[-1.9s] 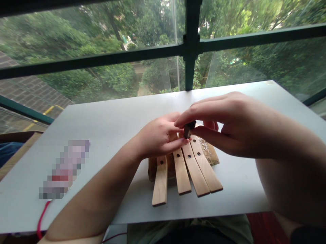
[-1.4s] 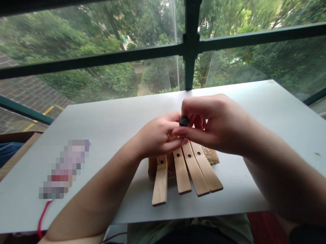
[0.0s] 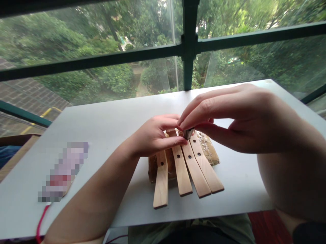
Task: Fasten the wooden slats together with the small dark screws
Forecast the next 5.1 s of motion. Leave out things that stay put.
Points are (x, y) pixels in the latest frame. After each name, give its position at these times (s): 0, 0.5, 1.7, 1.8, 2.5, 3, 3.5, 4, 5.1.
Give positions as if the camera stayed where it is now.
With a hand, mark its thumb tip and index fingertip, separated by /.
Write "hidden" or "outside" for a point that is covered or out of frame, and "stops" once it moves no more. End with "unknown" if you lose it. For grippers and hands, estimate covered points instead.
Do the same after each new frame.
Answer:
small black-handled screwdriver: (188, 134) (189, 127) (187, 125) (188, 124) (187, 124) (186, 124) (185, 125) stops
left hand: (187, 142)/(189, 138) (185, 138)/(192, 132) (190, 141)/(187, 133) (187, 139)/(187, 131) (181, 133)/(187, 130) (181, 134)/(180, 132) (181, 132)/(184, 132) (178, 134)/(183, 130) (179, 136)/(186, 129)
right hand: (202, 128)/(185, 134) (198, 123)/(198, 122) (186, 129)/(196, 122) (185, 125)/(197, 119) (185, 127)/(195, 121) (186, 126)/(196, 122) (184, 128)/(194, 123) (189, 130)/(193, 124) (180, 134)/(182, 130)

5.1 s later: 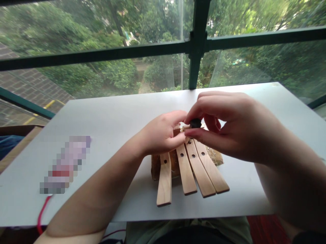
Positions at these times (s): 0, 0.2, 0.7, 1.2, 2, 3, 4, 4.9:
small black-handled screwdriver: (195, 125) (196, 125) (197, 121) (196, 126) (193, 127) (198, 123) (196, 137) (195, 130)
left hand: (185, 134)/(192, 128) (186, 137)/(192, 130) (192, 135)/(192, 136) (193, 136)/(192, 136) (193, 137)/(192, 137) (192, 136)/(195, 135) (192, 141)/(195, 135) (193, 141)/(192, 138)
right hand: (190, 131)/(193, 128) (185, 133)/(201, 129) (182, 126)/(208, 123) (206, 125)/(187, 127) (197, 126)/(192, 122) (193, 122)/(206, 126) (179, 141)/(190, 145) (200, 139)/(191, 141)

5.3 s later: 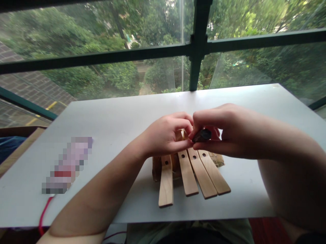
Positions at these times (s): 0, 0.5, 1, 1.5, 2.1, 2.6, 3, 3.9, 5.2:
small black-handled screwdriver: (202, 136) (210, 129) (206, 128) (202, 129) (206, 124) (206, 123) (203, 123) (202, 121) (200, 123)
left hand: (193, 142)/(190, 140) (196, 140)/(192, 140) (186, 125)/(190, 130) (185, 124)/(191, 128) (183, 127)/(194, 128) (191, 132)/(194, 130) (191, 133)/(193, 129) (192, 133)/(194, 130) (191, 132)/(195, 132)
right hand: (200, 144)/(201, 141) (199, 138)/(205, 139) (197, 135)/(196, 137) (205, 141)/(193, 135) (203, 132)/(205, 129) (197, 129)/(203, 129) (205, 133)/(198, 126) (193, 126)/(210, 129) (202, 128)/(196, 125)

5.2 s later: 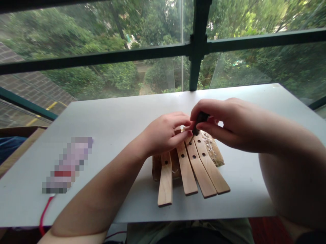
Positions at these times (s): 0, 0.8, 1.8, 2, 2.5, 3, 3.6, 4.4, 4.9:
small black-handled screwdriver: (199, 123) (203, 123) (200, 129) (201, 126) (199, 123) (201, 121) stops
right hand: (201, 127)/(196, 124) (193, 131)/(202, 131) (201, 139)/(192, 138) (207, 136)/(193, 132) (202, 132)/(194, 127) (198, 130)/(196, 127) (193, 125)/(199, 124) (190, 123)/(200, 125) (196, 124)/(200, 126)

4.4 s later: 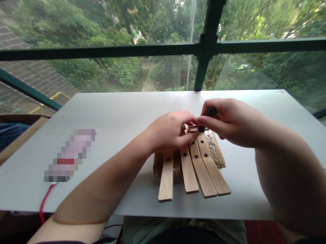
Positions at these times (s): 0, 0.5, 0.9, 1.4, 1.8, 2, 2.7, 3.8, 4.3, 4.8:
left hand: (195, 134)/(200, 128) (195, 133)/(198, 130) (196, 132)/(198, 128) (196, 131)/(199, 128) (195, 132)/(197, 129) (193, 132)/(198, 128) (194, 133)/(198, 128) (202, 136)/(203, 132) (199, 134)/(203, 133) (201, 137)/(203, 133)
right hand: (197, 122)/(206, 125) (202, 124)/(206, 126) (208, 123)/(203, 119) (204, 125)/(203, 121) (212, 126)/(208, 125) (210, 125)/(214, 127) (203, 117)/(230, 129) (209, 127)/(209, 122) (216, 123)/(223, 126) (213, 118)/(223, 127)

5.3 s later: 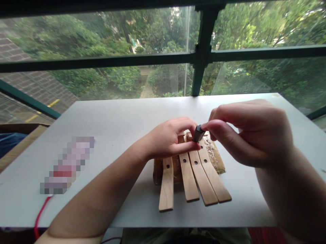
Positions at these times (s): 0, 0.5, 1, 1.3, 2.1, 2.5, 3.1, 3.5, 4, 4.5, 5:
small black-handled screwdriver: (199, 134) (198, 133) (199, 133) (199, 133) (200, 130) (200, 131) (202, 129) (206, 129) (204, 129) (207, 134) (204, 129)
left hand: (201, 147)/(198, 139) (198, 145)/(198, 141) (197, 143)/(200, 142) (202, 147)/(198, 138) (201, 142)/(199, 136) (199, 144)/(200, 140) (199, 142)/(201, 142) (197, 140)/(202, 141) (201, 142)/(202, 137) (200, 143)/(202, 139) (198, 144)/(202, 142)
right hand: (207, 126)/(211, 137) (204, 125)/(213, 136) (205, 126)/(218, 136) (204, 127)/(217, 137) (202, 131)/(204, 127) (209, 136)/(197, 130) (199, 132)/(206, 132) (198, 128)/(216, 133) (198, 136)/(208, 133) (215, 134)/(202, 133) (199, 134)/(214, 135)

